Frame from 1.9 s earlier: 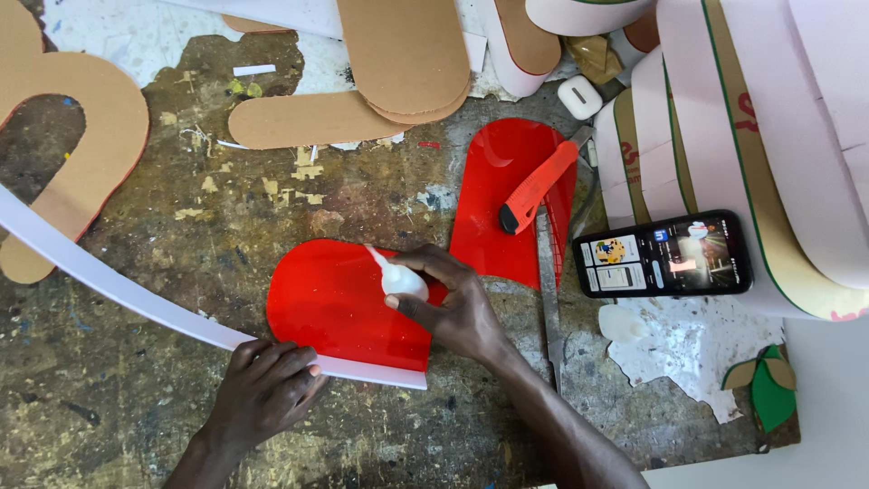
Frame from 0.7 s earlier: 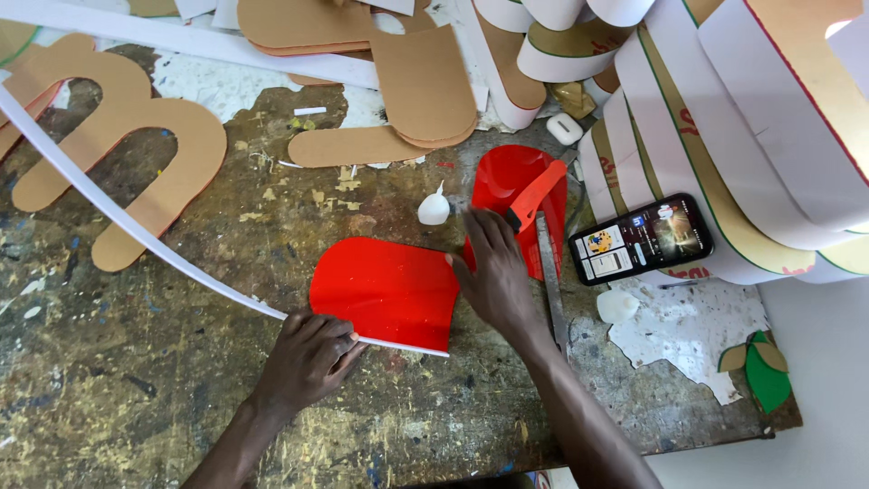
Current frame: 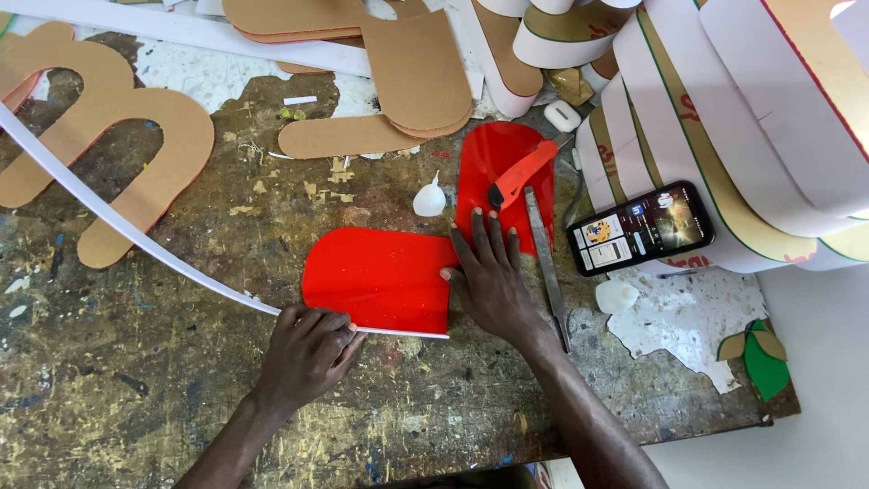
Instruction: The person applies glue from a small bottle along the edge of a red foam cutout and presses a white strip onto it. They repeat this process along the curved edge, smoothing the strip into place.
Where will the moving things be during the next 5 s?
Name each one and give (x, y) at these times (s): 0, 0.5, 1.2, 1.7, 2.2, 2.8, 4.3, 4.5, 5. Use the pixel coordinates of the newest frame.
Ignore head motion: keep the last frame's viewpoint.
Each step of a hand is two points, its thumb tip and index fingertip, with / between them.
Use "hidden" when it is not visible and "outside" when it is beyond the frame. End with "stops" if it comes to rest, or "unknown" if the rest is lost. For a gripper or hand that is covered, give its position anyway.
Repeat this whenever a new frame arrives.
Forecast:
long white strip: (185, 269) (178, 267) (181, 270) (171, 266) (171, 268) (170, 268) (182, 277) (176, 285) (155, 278)
red cutout: (444, 250) (441, 245) (444, 244) (442, 243) (441, 245) (441, 245) (446, 244) (437, 241) (417, 240)
flat metal file: (545, 261) (545, 261) (545, 261) (545, 261) (545, 261) (545, 261) (545, 261) (545, 261) (516, 201)
left hand: (357, 340)/(346, 335) (357, 331)/(351, 336) (358, 331)/(354, 338) (358, 328)/(355, 335) (357, 336)/(352, 341) (356, 334)/(354, 335) (358, 331)/(347, 323) (345, 331)/(334, 321) (344, 329)/(330, 319)
right hand: (445, 272)/(454, 227) (440, 264)/(448, 220) (442, 262)/(448, 222) (443, 263)/(448, 229) (381, 324)/(374, 315) (403, 326)/(394, 323) (452, 332)/(437, 267) (442, 330)/(428, 271) (486, 227)/(510, 181)

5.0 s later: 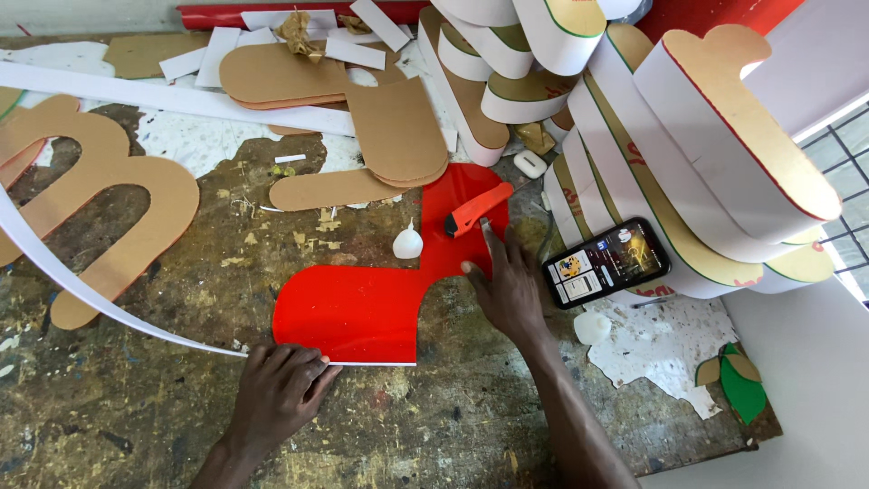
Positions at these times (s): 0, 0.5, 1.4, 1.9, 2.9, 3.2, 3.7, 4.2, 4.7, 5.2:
long white strip: (149, 330) (164, 340) (124, 360) (117, 353) (117, 353) (127, 340) (133, 340) (133, 340) (144, 352) (146, 351)
orange utility knife: (479, 208) (479, 208) (450, 205) (494, 201) (515, 217) stops
flat metal file: (490, 242) (489, 244) (472, 234) (496, 305) stops
left hand: (334, 374)/(320, 364) (330, 384)/(317, 374) (315, 390)/(302, 379) (315, 389)/(304, 380) (318, 387)/(309, 376) (333, 381)/(320, 376) (333, 376)/(329, 377) (290, 374)/(293, 367) (297, 380)/(293, 378) (296, 375)/(289, 381)
right hand: (465, 267)/(485, 224) (450, 274)/(478, 224) (449, 233)/(460, 203) (466, 231)/(472, 231) (528, 295)/(513, 269) (421, 349)/(408, 330) (381, 364)/(366, 367) (384, 364)/(367, 371) (379, 360)/(362, 366) (372, 361)/(359, 355)

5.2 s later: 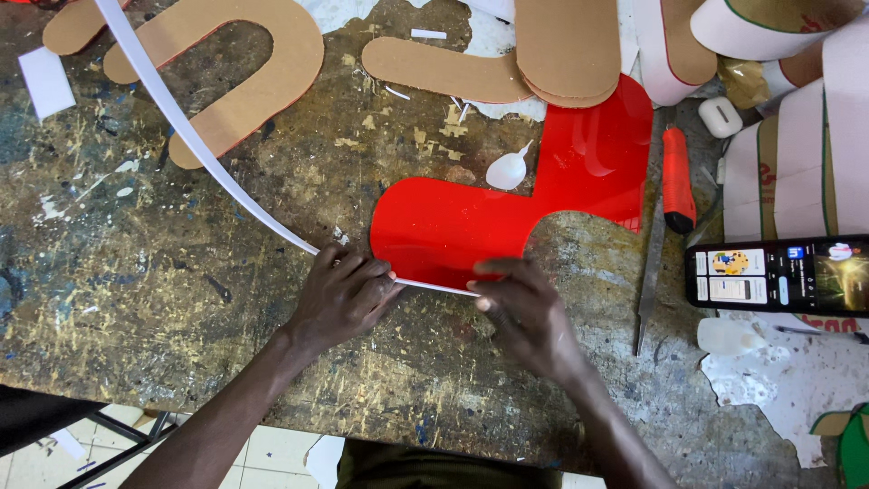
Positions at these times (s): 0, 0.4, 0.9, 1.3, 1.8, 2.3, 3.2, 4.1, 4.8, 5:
small white glue bottle: (508, 170) (507, 170) (470, 226) (462, 237) (452, 241) (458, 239) (469, 237) (483, 235) (562, 163) (609, 160)
right hand: (483, 299)/(471, 288) (494, 184)/(523, 147) (467, 232)/(472, 201) (447, 246)/(457, 212) (440, 252)/(448, 216) (443, 254)/(451, 216) (457, 251)/(460, 214) (472, 248)/(472, 218) (541, 162)/(555, 146) (587, 161)/(611, 140)

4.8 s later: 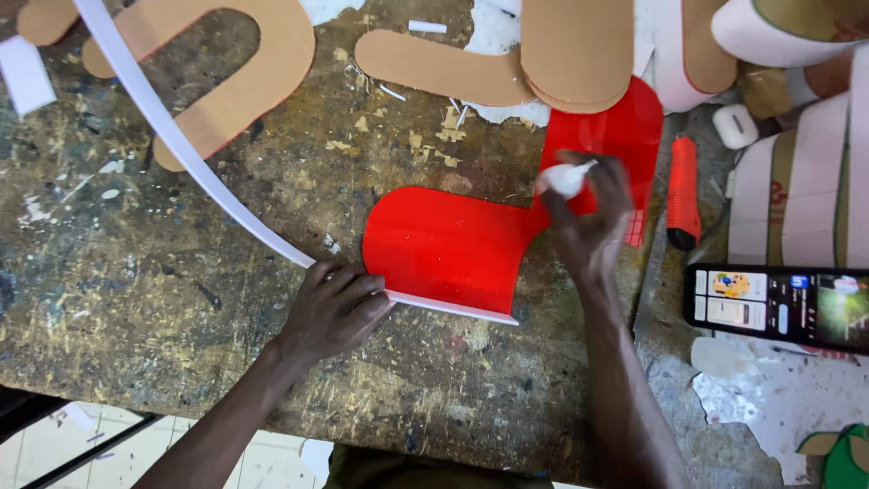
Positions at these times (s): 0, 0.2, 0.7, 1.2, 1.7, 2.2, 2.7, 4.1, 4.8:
small white glue bottle: (565, 178) (615, 173) (608, 174) stops
long white strip: (251, 224) (250, 229) (251, 238) (263, 246) (271, 240) (278, 234) (279, 236) (289, 251) (295, 249)
left hand: (388, 302)/(385, 303) (391, 300)/(382, 308) (396, 305)/(381, 314) (392, 313)/(378, 316) (324, 289)/(358, 278) (334, 281)/(357, 279) (331, 278)/(356, 278) (369, 290)/(361, 299) (360, 295)/(365, 293)
right hand: (543, 177)/(558, 161) (592, 175)/(618, 154) (506, 286)/(506, 273) (424, 311)/(411, 308) (421, 311)/(410, 304) (422, 311)/(411, 306) (423, 308)/(411, 301) (426, 313)/(399, 305) (415, 304)/(400, 301)

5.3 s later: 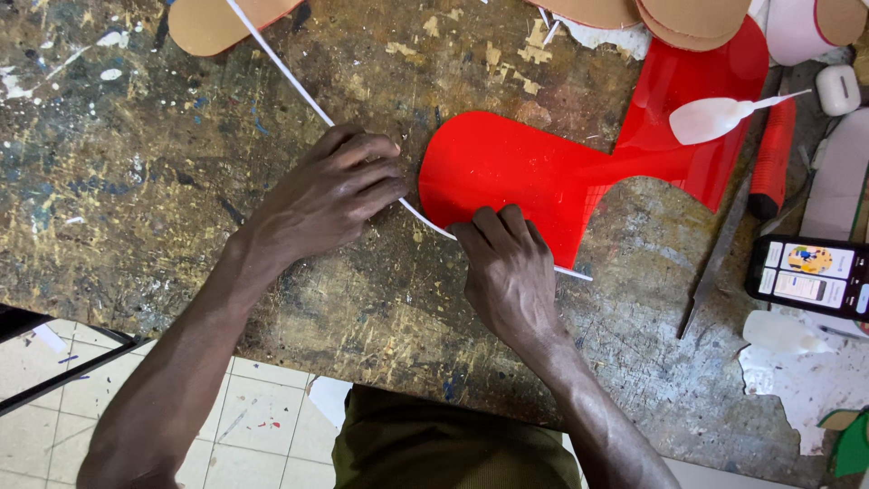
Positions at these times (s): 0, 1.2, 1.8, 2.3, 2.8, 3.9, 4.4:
long white strip: (330, 124) (370, 142) (386, 146) (395, 154) (402, 157) (412, 197) (444, 224)
red cutout: (610, 164) (610, 164) (610, 164) (610, 164) (609, 165) (616, 174) (635, 179)
left hand: (382, 187)/(399, 194) (379, 181)/(409, 176) (412, 205)/(415, 202) (403, 202)/(412, 206) (422, 221)/(416, 215) (437, 251)/(428, 254) (472, 273)/(464, 283)
right hand: (483, 252)/(458, 237) (474, 238)/(461, 236) (472, 236)/(457, 235) (478, 238)/(456, 238) (488, 247)/(459, 240) (497, 274)/(481, 276) (527, 298)/(514, 296)

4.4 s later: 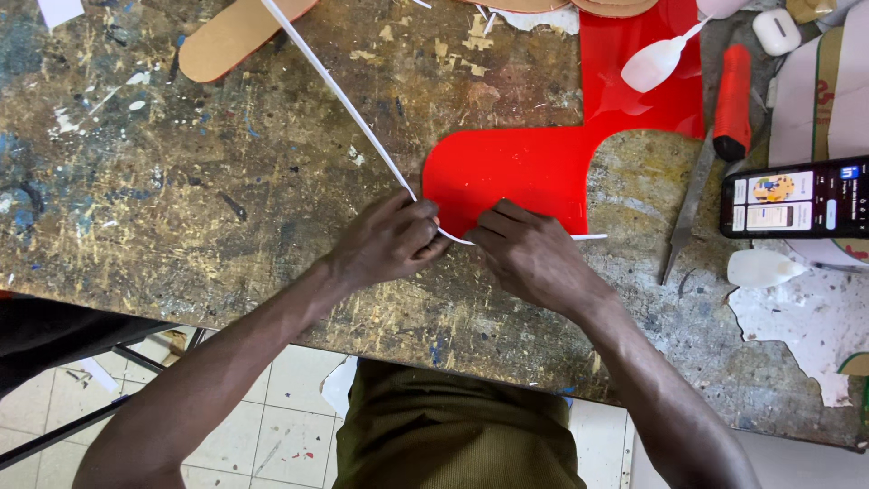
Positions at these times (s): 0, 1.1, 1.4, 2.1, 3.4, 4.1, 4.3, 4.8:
long white strip: (406, 187) (427, 195) stops
left hand: (439, 232)/(429, 238) (451, 235)/(442, 245) (451, 233)/(443, 245) (460, 238)/(446, 243) (481, 244)/(460, 237) (473, 249)/(459, 239) (468, 247)/(457, 241) (476, 244)/(460, 239)
right hand: (491, 249)/(478, 248) (505, 243)/(494, 235) (503, 241)/(493, 238) (507, 237)/(482, 198) (511, 247)/(520, 237) (504, 246)/(509, 244) (510, 246)/(513, 244) (512, 244)/(513, 242)

